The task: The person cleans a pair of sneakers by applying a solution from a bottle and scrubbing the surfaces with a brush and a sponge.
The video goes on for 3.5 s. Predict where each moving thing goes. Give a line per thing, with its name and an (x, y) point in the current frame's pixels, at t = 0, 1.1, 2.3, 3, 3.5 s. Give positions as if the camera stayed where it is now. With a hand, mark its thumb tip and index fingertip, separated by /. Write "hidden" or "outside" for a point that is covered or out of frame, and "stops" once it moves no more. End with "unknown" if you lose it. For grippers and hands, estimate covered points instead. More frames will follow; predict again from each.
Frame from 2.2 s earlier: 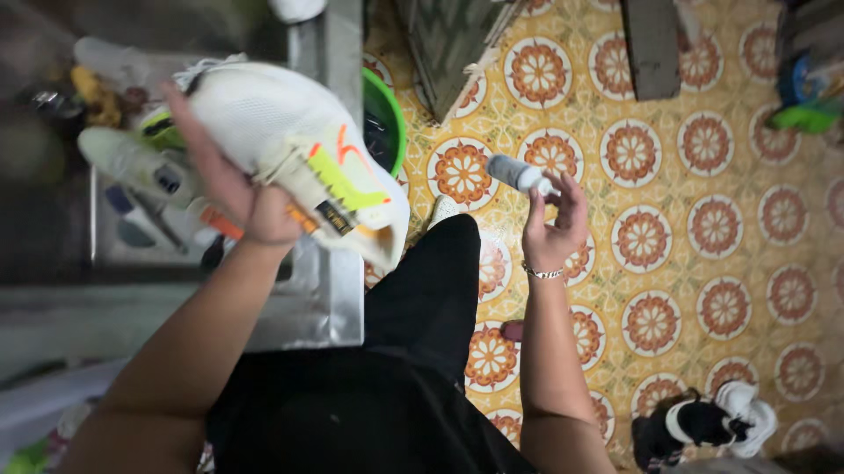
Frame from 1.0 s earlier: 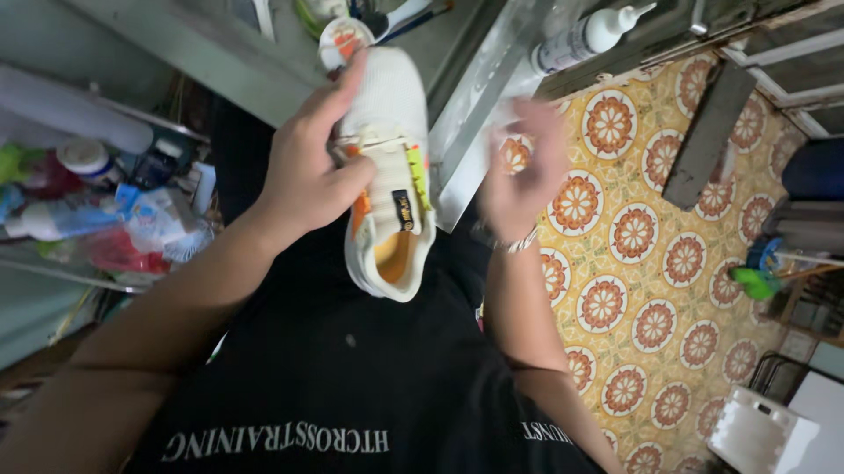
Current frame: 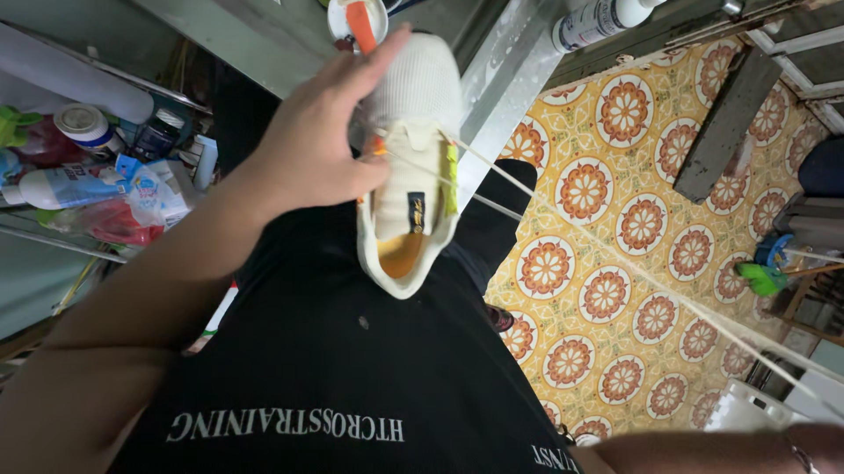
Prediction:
white knit sneaker with orange and neon accents: (410, 161) (435, 158) (434, 152) (433, 154) (422, 144)
cream shoelace: (613, 250) (423, 161) (448, 139) (458, 143) (487, 163)
left hand: (378, 156)/(397, 37) (408, 185)/(423, 147) (387, 170)/(418, 123) (388, 166)/(422, 122) (374, 130)/(402, 123)
right hand: outside (427, 176)/(439, 164) (478, 147)/(488, 154) (488, 150)/(480, 171) (535, 163)/(524, 196)

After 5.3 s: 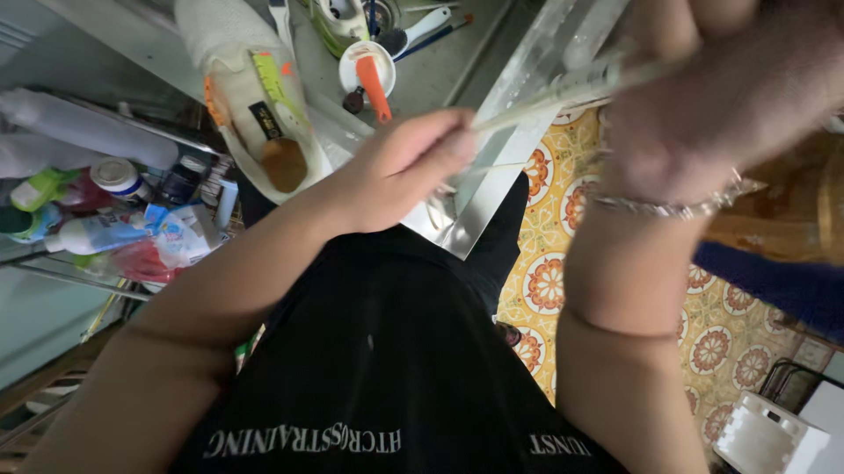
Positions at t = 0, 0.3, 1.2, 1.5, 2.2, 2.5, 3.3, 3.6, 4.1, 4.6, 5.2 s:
white knit sneaker with orange and neon accents: (251, 90) (251, 90) (251, 90) (251, 90) (251, 90) (251, 90) (251, 90) (251, 90) (251, 90) (261, 125) (260, 91)
cream shoelace: (534, 105) (490, 164) (363, 219) (315, 224) (269, 187) (376, 143) (394, 190) (400, 205) (382, 129) (372, 86) (361, 82)
orange and white scrub brush: (373, 87) (373, 87) (373, 87) (373, 87) (417, 89) (411, 91) (388, 96) (388, 96) (388, 96) hidden hidden
left hand: (464, 147)/(457, 172) (402, 155)/(383, 169) (380, 140)/(413, 149) (234, 123)/(268, 187) (198, 93)/(232, 153) (314, 93)/(363, 145) (384, 126)/(433, 105) (391, 168)/(450, 139) (416, 230)/(446, 171) (319, 213)/(284, 201) (299, 198)/(281, 169)

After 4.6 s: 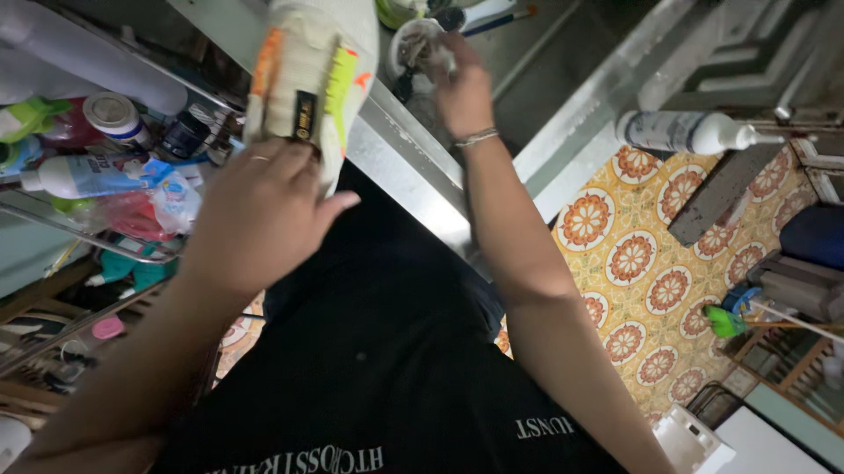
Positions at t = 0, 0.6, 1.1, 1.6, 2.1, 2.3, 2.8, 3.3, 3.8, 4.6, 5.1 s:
white knit sneaker with orange and neon accents: (310, 82) (310, 29) (320, 32) (322, 34) (337, 83) (337, 78) (413, 147) (413, 150) (414, 152) (416, 145) (419, 147)
orange and white scrub brush: hidden hidden (500, 37) (494, 40) (487, 44) (498, 62) (463, 142) (444, 156) (465, 137) (432, 182) (434, 193)
left hand: (347, 195)/(308, 171) (322, 167)/(308, 128) (349, 154)/(315, 149) (349, 148)/(322, 124) (300, 77)/(311, 98) (265, 38)/(331, 42) (404, 130)/(436, 118) (367, 114)/(432, 116) (377, 119)/(435, 118) (373, 118)/(437, 124) (368, 116)/(436, 126)
right hand: (439, 57)/(446, 32) (438, 62)/(450, 56) (487, 29)/(498, 26) (421, 61)/(416, 56) (507, 51)/(502, 43) (527, 104)/(523, 89) (458, 167)/(479, 125) (444, 177)/(458, 133) (459, 155)/(492, 104) (428, 195)/(426, 161) (429, 197)/(428, 167)

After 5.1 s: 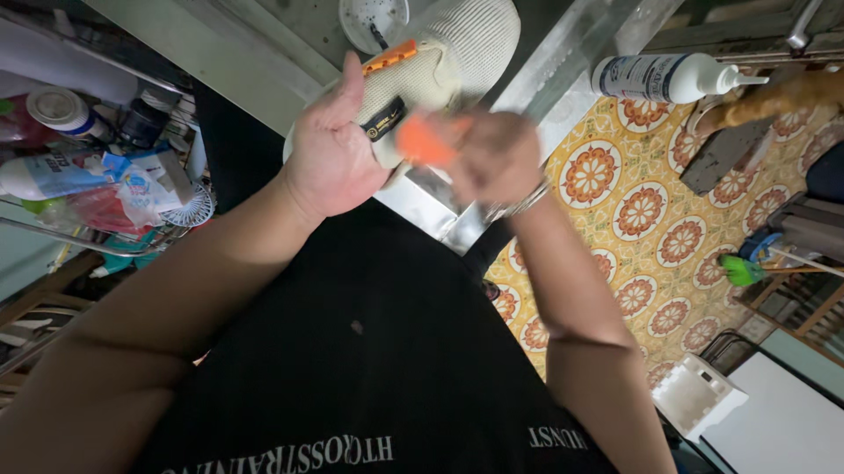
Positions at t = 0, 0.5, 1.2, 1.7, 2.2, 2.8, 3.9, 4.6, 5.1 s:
white knit sneaker with orange and neon accents: (406, 87) (400, 81) (405, 90) (401, 71) (314, 35) (291, 35) (368, 50) (360, 63) (357, 56)
orange and white scrub brush: (429, 142) (448, 114) (505, 73) (463, 84) (441, 53) (424, 26) (416, 105) (446, 75) (421, 83)
left hand: (347, 57)/(424, 64) (351, 48)/(422, 49) (334, 43)/(427, 57) (313, 33)/(412, 44) outside outside outside/(387, 22) outside outside
right hand: (423, 148)/(419, 114) (436, 125)/(437, 93) (479, 91)/(501, 44) (459, 91)/(490, 40) (355, 2)/outside (420, 48)/(420, 14) (448, 104)/(457, 58) (452, 88)/(454, 51) (438, 90)/(455, 39)

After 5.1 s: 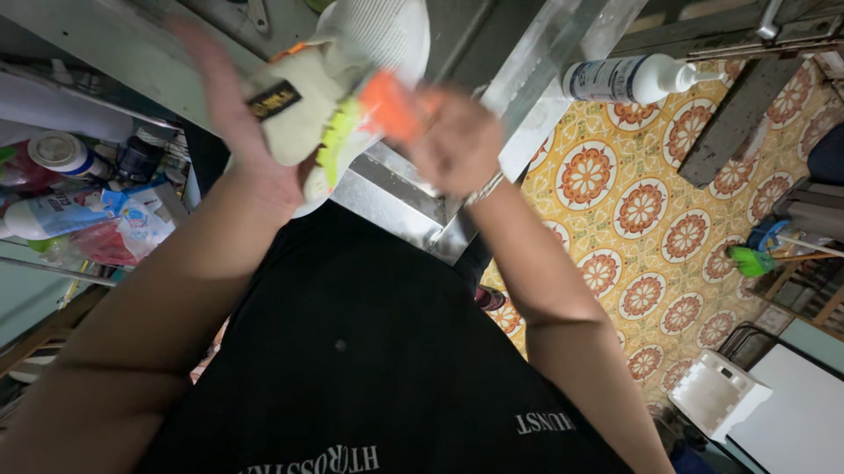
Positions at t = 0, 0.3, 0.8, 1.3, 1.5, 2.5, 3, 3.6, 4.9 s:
white knit sneaker with orange and neon accents: (327, 92) (323, 92) (338, 96) (361, 119) (367, 120) (380, 116) stops
white squeeze bottle with nozzle: (628, 79) (628, 79) (628, 79) (628, 79) (628, 79) (628, 79) (631, 83) (548, 69) (624, 76)
orange and white scrub brush: (392, 108) (398, 102) (449, 63) (476, 54) (446, 125) (496, 158) (658, 131) (514, 144) (650, 119)
left hand: (185, 45)/(326, 28) (191, 49)/(343, 56) (198, 42)/(366, 64) (255, 87)/(388, 95) (268, 86)/(385, 113) (295, 82)/(406, 79) (311, 67)/(411, 75) (324, 75)/(414, 100) (325, 70)/(408, 70)
right hand: (410, 112)/(415, 65) (412, 106)/(422, 59) (429, 94)/(439, 43) (464, 77)/(499, 30) (452, 126)/(490, 79) (481, 166)/(489, 156) (593, 86)/(657, 74) (550, 74)/(553, 112) (587, 78)/(636, 73)

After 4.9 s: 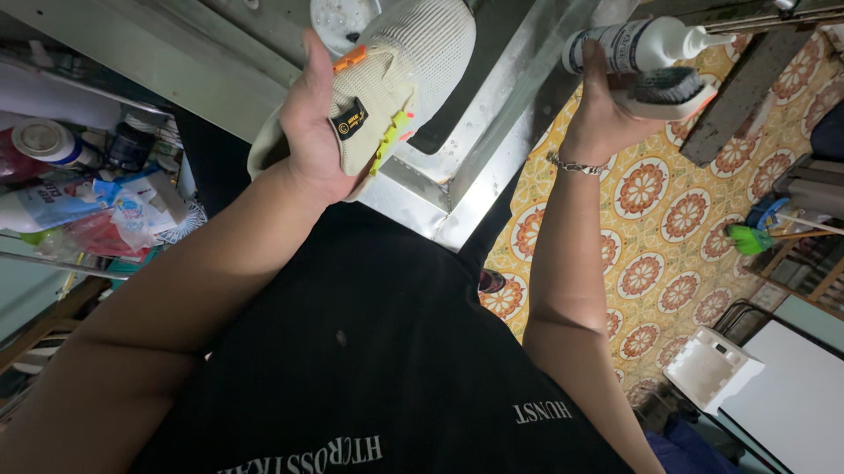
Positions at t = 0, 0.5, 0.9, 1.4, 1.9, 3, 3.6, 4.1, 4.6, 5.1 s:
white knit sneaker with orange and neon accents: (369, 95) (369, 98) (368, 94) (370, 90) (378, 95) (337, 103) (338, 104) (339, 109) (335, 111) (333, 112)
orange and white scrub brush: (659, 93) (629, 150) (460, 29) (406, 62) (501, 30) (420, 109) (411, 110) (495, 85) (420, 101) (445, 96)
left hand: (302, 46)/(396, 44) (300, 45)/(398, 58) (288, 42)/(405, 49) (292, 37)/(411, 46) (308, 50)/(416, 60) (397, 184)/(406, 109) (403, 186)/(411, 114) (403, 190)/(411, 108) (415, 190)/(418, 106) (410, 179)/(420, 118)
right hand: (592, 49)/(646, 42) (593, 131)/(649, 135) (449, 67)/(471, 18) (437, 88)/(454, 47) (466, 72)/(489, 33) (452, 115)/(464, 80) (436, 125)/(451, 94) (473, 108)/(484, 81) (440, 128)/(452, 103) (445, 116)/(455, 75)

